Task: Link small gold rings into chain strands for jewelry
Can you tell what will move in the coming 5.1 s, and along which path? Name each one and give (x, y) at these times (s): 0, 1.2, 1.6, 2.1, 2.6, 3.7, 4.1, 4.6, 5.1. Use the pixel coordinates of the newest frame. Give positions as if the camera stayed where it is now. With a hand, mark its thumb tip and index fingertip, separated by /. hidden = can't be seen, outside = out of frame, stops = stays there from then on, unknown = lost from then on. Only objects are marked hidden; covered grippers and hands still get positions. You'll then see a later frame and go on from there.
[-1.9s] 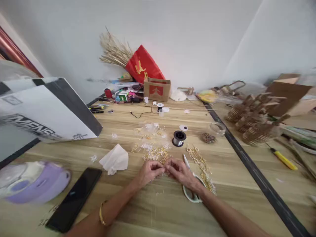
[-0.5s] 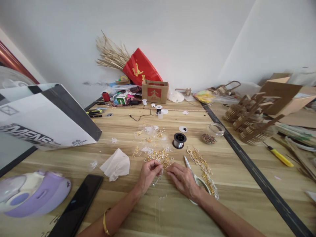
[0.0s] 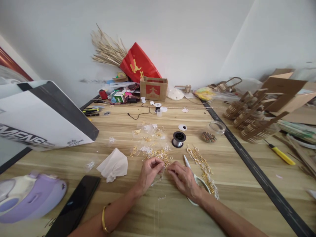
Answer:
thin ring chain strand: (158, 179) (163, 174) hidden hidden hidden (159, 179) stops
left hand: (167, 164)/(164, 167) (164, 173)/(166, 175) (164, 172)/(167, 176) (164, 172)/(166, 176) (165, 172)/(166, 175) (169, 171)/(166, 173) stops

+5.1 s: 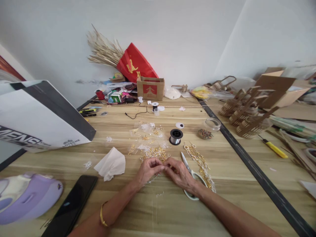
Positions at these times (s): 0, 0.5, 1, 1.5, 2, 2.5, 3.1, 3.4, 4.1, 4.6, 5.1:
left hand: (166, 167)/(163, 169) (164, 163)/(162, 168) (159, 159)/(157, 163) (158, 157)/(157, 160) (158, 158)/(156, 161) (162, 160)/(159, 164) (160, 158)/(159, 162) (161, 160)/(160, 163) (165, 163)/(164, 168) (168, 168)/(165, 170) (166, 167)/(161, 166)

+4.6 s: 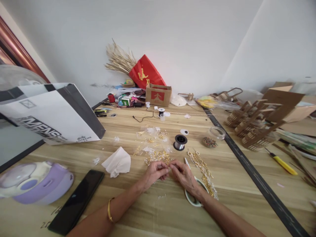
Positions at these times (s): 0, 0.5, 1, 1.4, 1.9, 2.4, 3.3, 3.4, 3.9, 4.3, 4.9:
right hand: (170, 166)/(168, 170) (171, 165)/(171, 170) (172, 164)/(172, 168) (172, 164)/(171, 168) (173, 163)/(172, 168) (172, 164)/(171, 168) (173, 162)/(171, 166) (173, 162)/(172, 166) (172, 162)/(172, 167) (174, 162)/(175, 168) (173, 162)/(174, 168)

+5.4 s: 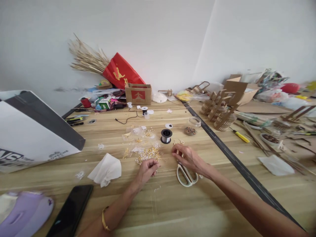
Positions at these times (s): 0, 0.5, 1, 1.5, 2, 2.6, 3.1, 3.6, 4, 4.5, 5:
white-handled scissors: (182, 167) (183, 168) (197, 185) (186, 185) (178, 185) (176, 183) (176, 183) (180, 181) (182, 183) (177, 183) (177, 182)
left hand: (161, 164)/(159, 168) (163, 167)/(162, 171) (162, 164)/(161, 169) (163, 165)/(162, 169) (164, 167)/(164, 170) (164, 170)/(164, 174) (165, 170)/(164, 173) (164, 166)/(163, 169) (161, 161)/(160, 166) (164, 165)/(163, 169) (164, 166)/(163, 171)
right hand: (174, 153)/(173, 155) (189, 176)/(185, 169) (204, 199)/(191, 183) (184, 201)/(180, 177) (178, 195)/(173, 176) (177, 190)/(170, 174) (177, 189)/(170, 174) (178, 185)/(174, 173) (179, 189)/(175, 179) (176, 189)/(171, 177) (177, 189)/(170, 176)

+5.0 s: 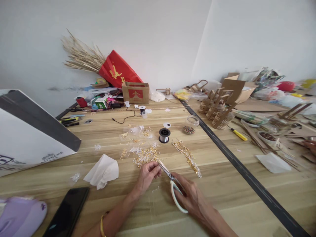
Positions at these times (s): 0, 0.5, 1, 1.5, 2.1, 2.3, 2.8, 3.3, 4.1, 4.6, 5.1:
white-handled scissors: (175, 183) (175, 184) (175, 186) (179, 186) (180, 193) stops
thin ring chain strand: (158, 175) (158, 176) (158, 179) (152, 177) (143, 179) (143, 179) (143, 179) (150, 171) (143, 166) (144, 161) (141, 174)
left hand: (162, 167)/(161, 172) (164, 167)/(161, 173) (164, 169)/(162, 175) (160, 165)/(159, 169) (154, 159)/(156, 159) (157, 164)/(159, 163) (155, 161)/(156, 159) (155, 164)/(157, 163) (149, 162)/(151, 159) (142, 162)/(143, 156) (133, 180)/(133, 174)
right hand: (175, 190)/(168, 177) (175, 190)/(168, 178) (175, 192)/(168, 179) (180, 190)/(173, 183) (187, 200)/(176, 193) (176, 178)/(170, 173) (157, 165)/(158, 168) (167, 155)/(168, 162) (169, 155)/(167, 157) (168, 157)/(165, 159) (162, 168)/(158, 170)

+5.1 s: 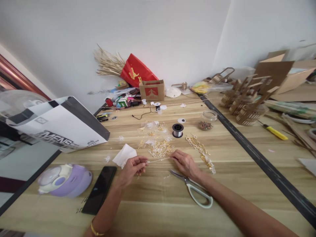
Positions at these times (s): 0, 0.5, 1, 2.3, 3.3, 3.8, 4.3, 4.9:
white-handled scissors: (191, 184) (191, 184) (191, 184) (188, 185) (206, 182) (206, 185) stops
thin ring chain strand: (154, 161) (153, 164) (154, 163) (146, 168) (147, 167) (146, 166) stops
left hand: (147, 164)/(148, 160) (145, 166)/(148, 163) (147, 163)/(149, 162) (168, 163)/(169, 165) (169, 165)/(170, 166) (169, 161)/(169, 164) (168, 161)/(169, 163) (168, 156)/(169, 158)
right hand: (173, 158)/(169, 160) (172, 160)/(172, 163) (172, 159)/(172, 162) (172, 171)/(171, 172) (187, 181)/(189, 186) (177, 154)/(177, 157) unknown

